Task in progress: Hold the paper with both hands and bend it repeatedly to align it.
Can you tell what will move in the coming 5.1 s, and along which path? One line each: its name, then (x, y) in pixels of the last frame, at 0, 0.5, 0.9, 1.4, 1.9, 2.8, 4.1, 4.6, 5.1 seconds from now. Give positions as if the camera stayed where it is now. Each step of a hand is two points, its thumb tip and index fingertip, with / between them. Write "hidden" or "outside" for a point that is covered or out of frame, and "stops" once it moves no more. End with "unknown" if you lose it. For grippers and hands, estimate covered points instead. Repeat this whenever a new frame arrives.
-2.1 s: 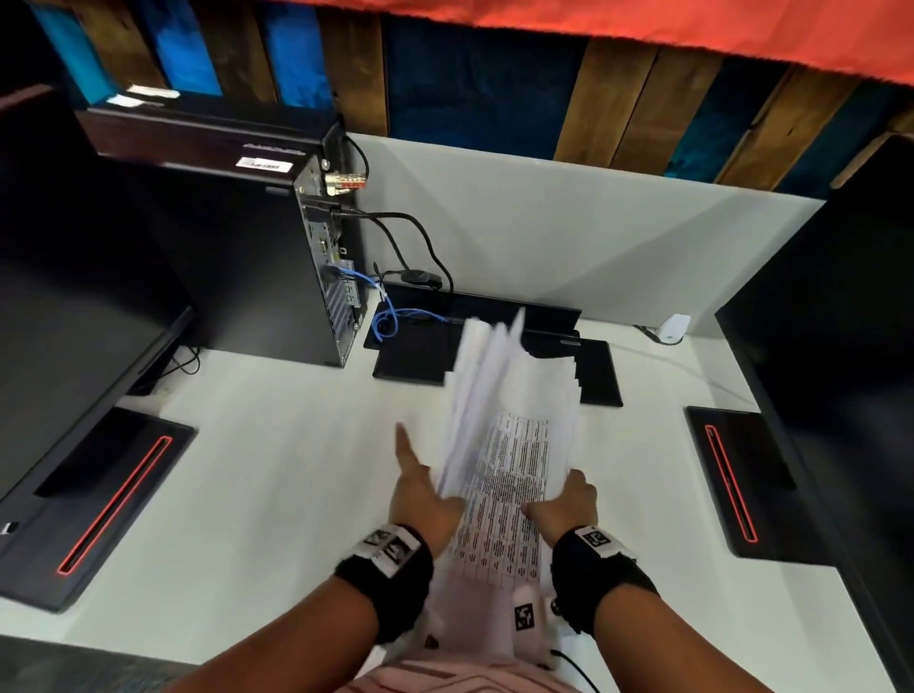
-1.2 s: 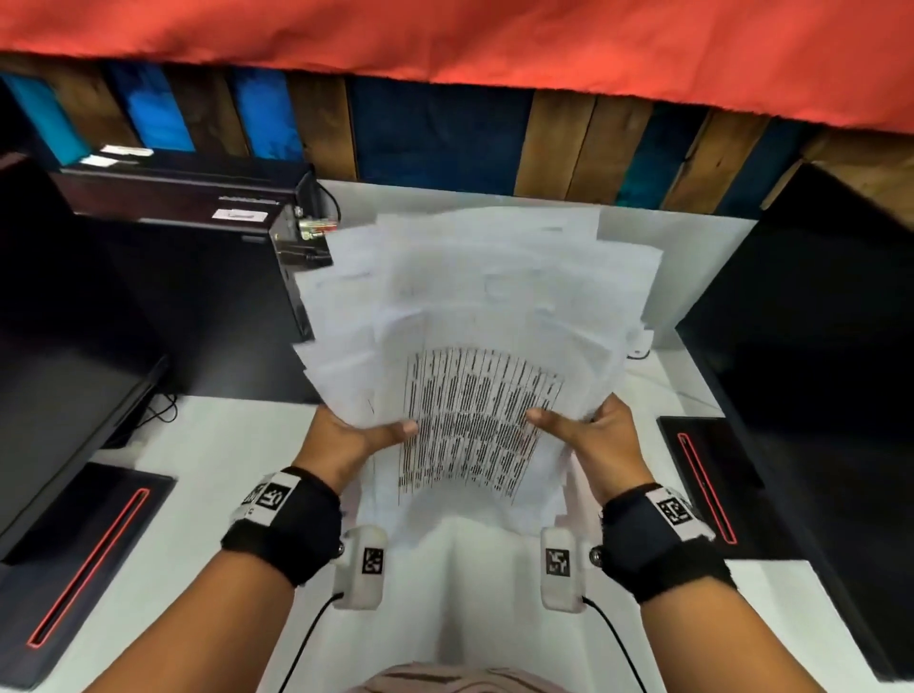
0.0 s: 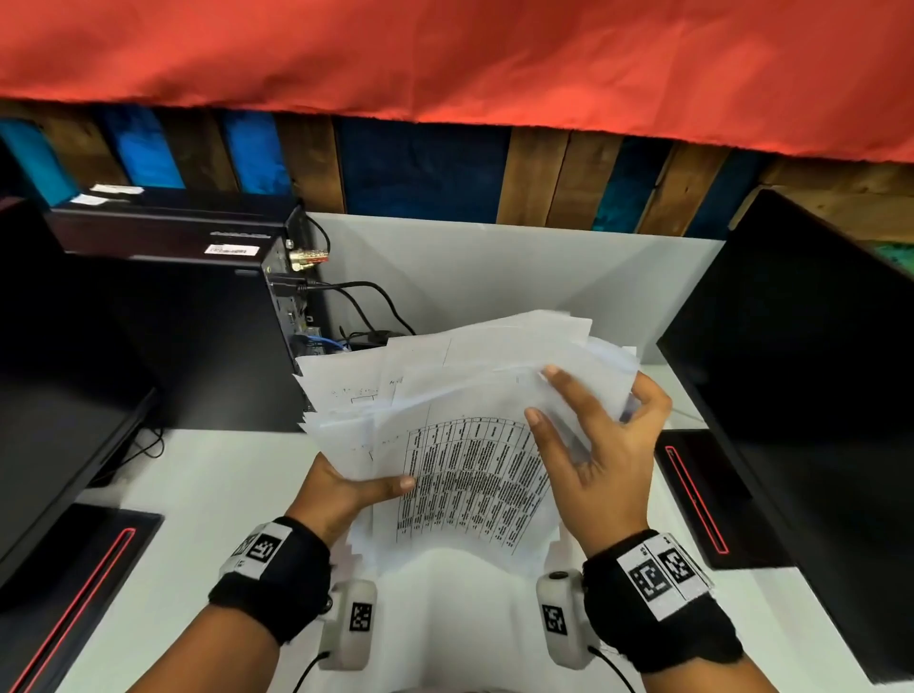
stack of printed white paper: (464, 436) (457, 447) (437, 445) (436, 450) (433, 457) (443, 463) (466, 423) stops
left hand: (412, 487)/(399, 432) (412, 485)/(396, 433) (414, 490)/(396, 424) (410, 489)/(399, 433) (410, 494)/(400, 437) (406, 483)/(399, 430) (406, 412)/(379, 367) (385, 336)/(387, 358) (370, 344)/(377, 349)
right hand: (532, 414)/(556, 374) (550, 405)/(588, 367) (413, 448)/(428, 403) (432, 417)/(462, 330) (451, 406)/(435, 355) (428, 441)/(461, 334) (535, 412)/(604, 344) (533, 396)/(539, 362) (529, 398)/(543, 353)

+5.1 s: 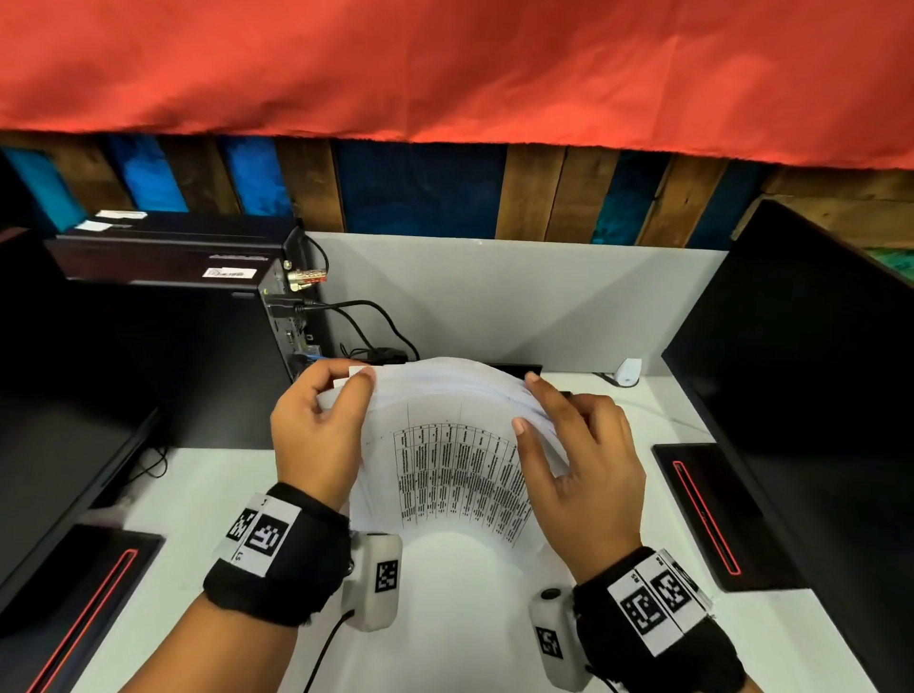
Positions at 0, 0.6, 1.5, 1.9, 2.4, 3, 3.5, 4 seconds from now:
left hand: (362, 367)/(370, 372) (381, 362)/(374, 377) (417, 363)/(388, 369) (418, 377)/(418, 352) (362, 376)/(372, 375) (348, 382)/(351, 373) (373, 369)/(359, 381) (418, 476)/(395, 398)
right hand: (523, 421)/(536, 375) (514, 426)/(526, 379) (505, 426)/(502, 384) (516, 424)/(505, 389) (524, 423)/(518, 382) (509, 423)/(522, 368) (509, 427)/(524, 390) (533, 423)/(560, 401)

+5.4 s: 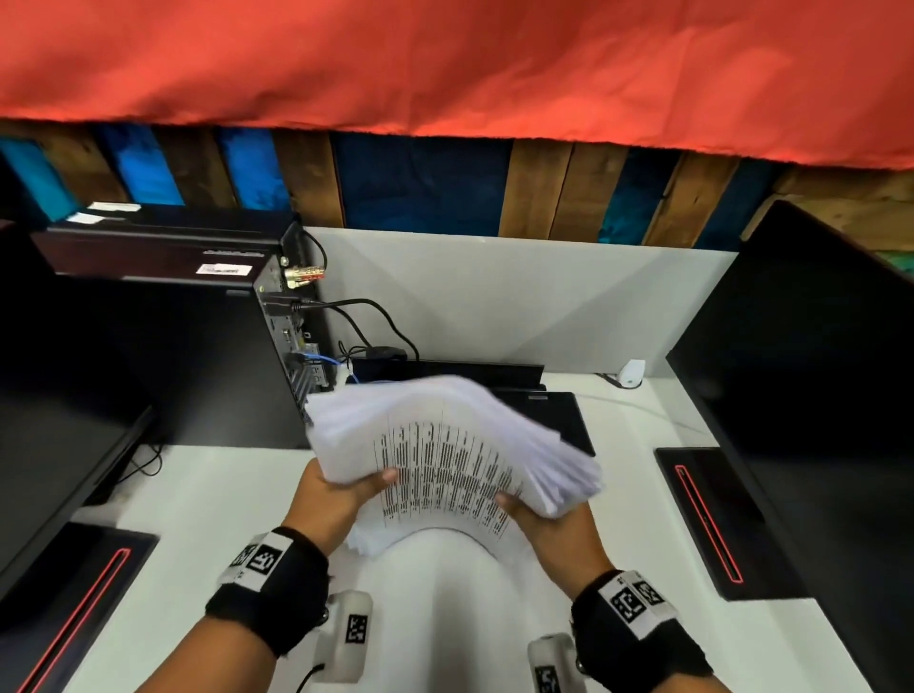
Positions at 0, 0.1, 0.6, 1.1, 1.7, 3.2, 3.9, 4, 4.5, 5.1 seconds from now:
stack of printed white paper: (450, 457) (449, 438) (457, 454) (455, 457) (453, 458) (453, 457) (446, 456) (448, 453) (444, 451) (451, 454)
left hand: (400, 473)/(387, 439) (397, 463)/(392, 433) (378, 381)/(376, 382) (379, 373)/(361, 375) (363, 392)/(358, 385) (409, 480)/(400, 417) (409, 458)/(385, 399) (399, 426)/(358, 381) (389, 388)/(350, 346) (393, 415)/(345, 360)
right hand: (496, 496)/(506, 492) (499, 478)/(506, 501) (519, 439)/(547, 379) (522, 441)/(554, 393) (525, 441)/(560, 401) (522, 442)/(612, 382) (523, 434)/(586, 365) (530, 430)/(581, 363) (502, 435)/(535, 399) (521, 433)/(559, 387)

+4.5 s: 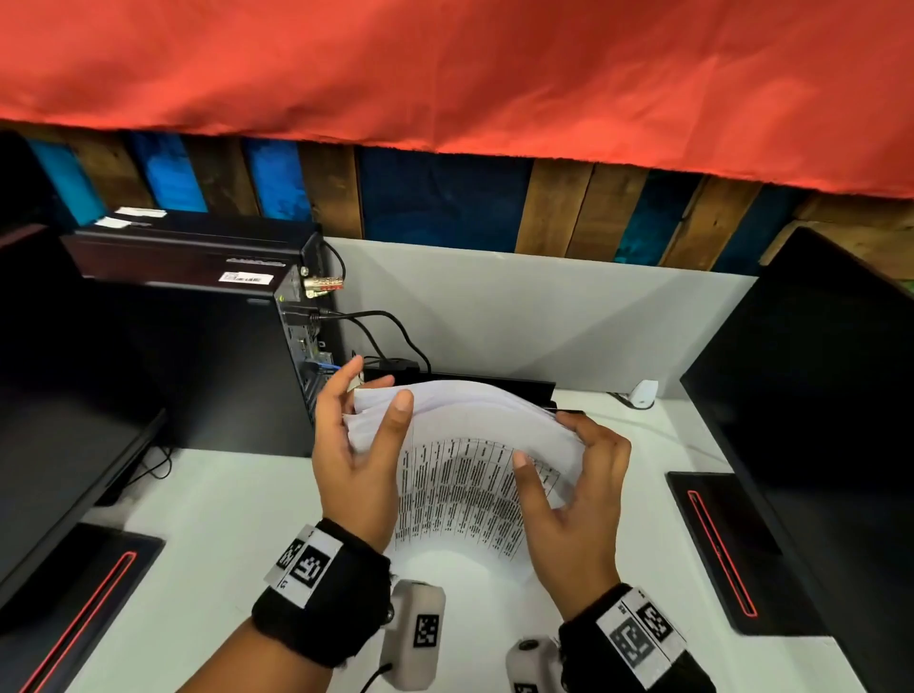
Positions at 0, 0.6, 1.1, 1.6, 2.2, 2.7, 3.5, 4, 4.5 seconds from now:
stack of printed white paper: (460, 470) (467, 473) (482, 471) (483, 471) (471, 476) (477, 477) (473, 478) (468, 480) (479, 464)
left hand: (409, 405)/(369, 360) (412, 433)/(362, 373) (432, 445)/(409, 401) (454, 441)/(430, 425) (393, 393)/(379, 383) (450, 472)/(413, 423) (439, 493)/(426, 433) (429, 490)/(415, 442) (427, 500)/(420, 470)
right hand: (518, 456)/(554, 421) (539, 456)/(579, 410) (551, 455)/(572, 418) (570, 464)/(566, 398) (528, 455)/(559, 407) (534, 461)/(595, 401) (529, 491)/(565, 419) (531, 472)/(557, 423) (524, 485)/(535, 460)

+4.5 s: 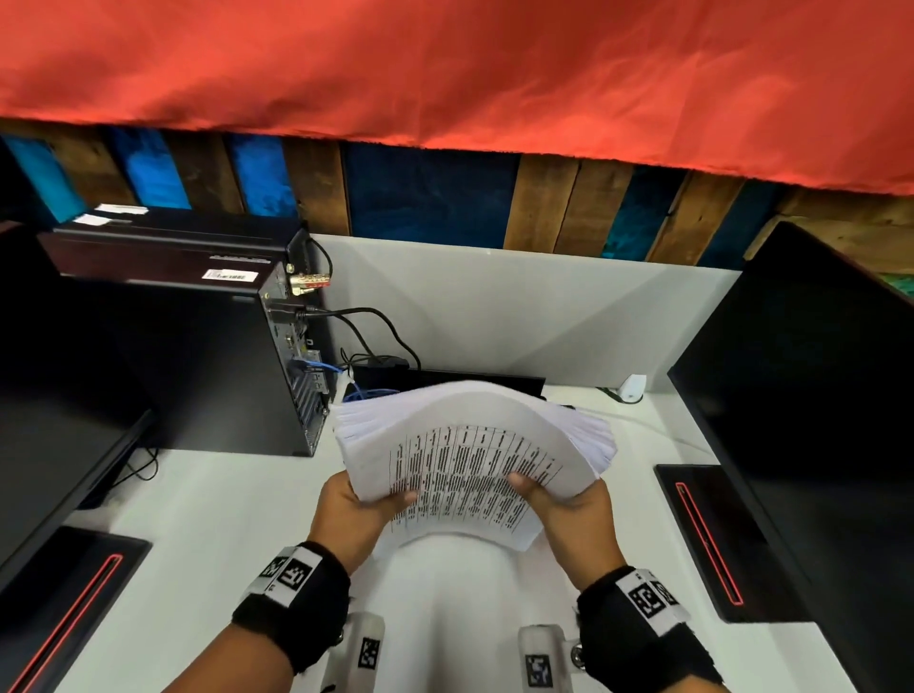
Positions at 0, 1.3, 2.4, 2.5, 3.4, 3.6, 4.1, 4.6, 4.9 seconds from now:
stack of printed white paper: (468, 460) (460, 480) (470, 474) (470, 474) (480, 493) (480, 478) (480, 512) (486, 527) (482, 527)
left hand: (416, 496)/(409, 467) (400, 386)/(387, 383) (393, 430)/(393, 407) (392, 436)/(392, 409) (384, 462)/(372, 437) (368, 463)/(370, 439) (385, 522)/(386, 504) (379, 481)/(376, 468) (376, 478)/(372, 465)
right hand: (513, 480)/(523, 455) (513, 460)/(540, 408) (541, 442)/(545, 423) (516, 479)/(524, 453) (609, 519)/(603, 481) (554, 533)/(559, 498) (567, 545)/(577, 523) (590, 519)/(602, 487) (579, 525)/(601, 483)

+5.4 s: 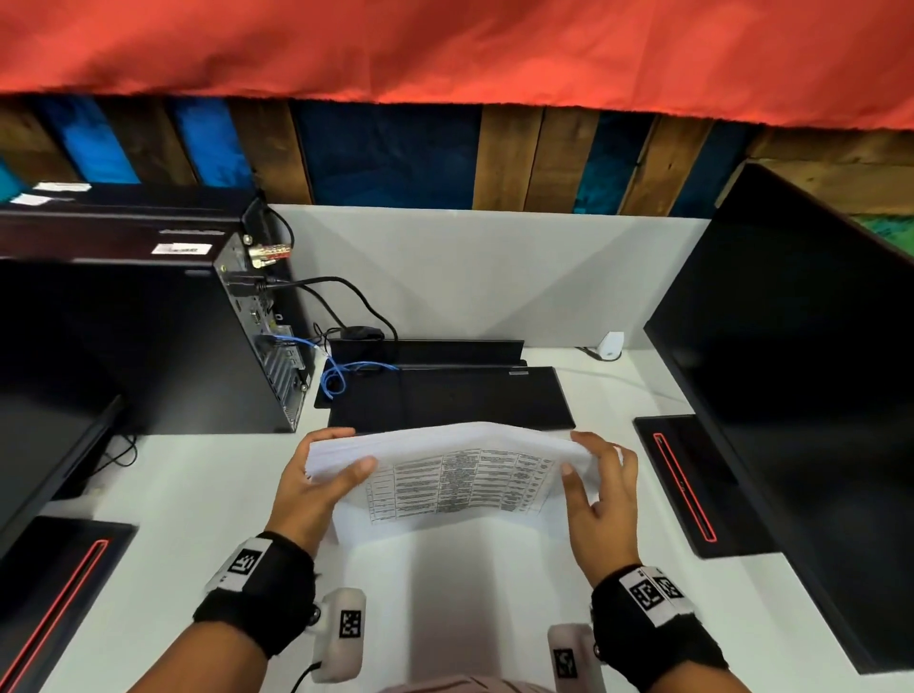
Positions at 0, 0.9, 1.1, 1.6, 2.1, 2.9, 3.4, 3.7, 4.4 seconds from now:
stack of printed white paper: (457, 476) (450, 467) (461, 481) (460, 474) (460, 445) (448, 468) (454, 466) stops
left hand: (379, 467)/(357, 435) (378, 483)/(372, 456) (377, 485)/(375, 459) (369, 465)/(367, 460) (375, 461)/(364, 444) (351, 432)/(344, 417) (374, 471)/(342, 428) (358, 427)/(343, 417) (374, 471)/(357, 440)
right hand: (565, 466)/(569, 435) (482, 494)/(460, 426) (503, 475)/(491, 413) (548, 470)/(564, 449) (551, 472)/(562, 445) (553, 476)/(571, 436) (557, 477)/(549, 445) (560, 474)/(542, 445) (550, 463)/(542, 427)

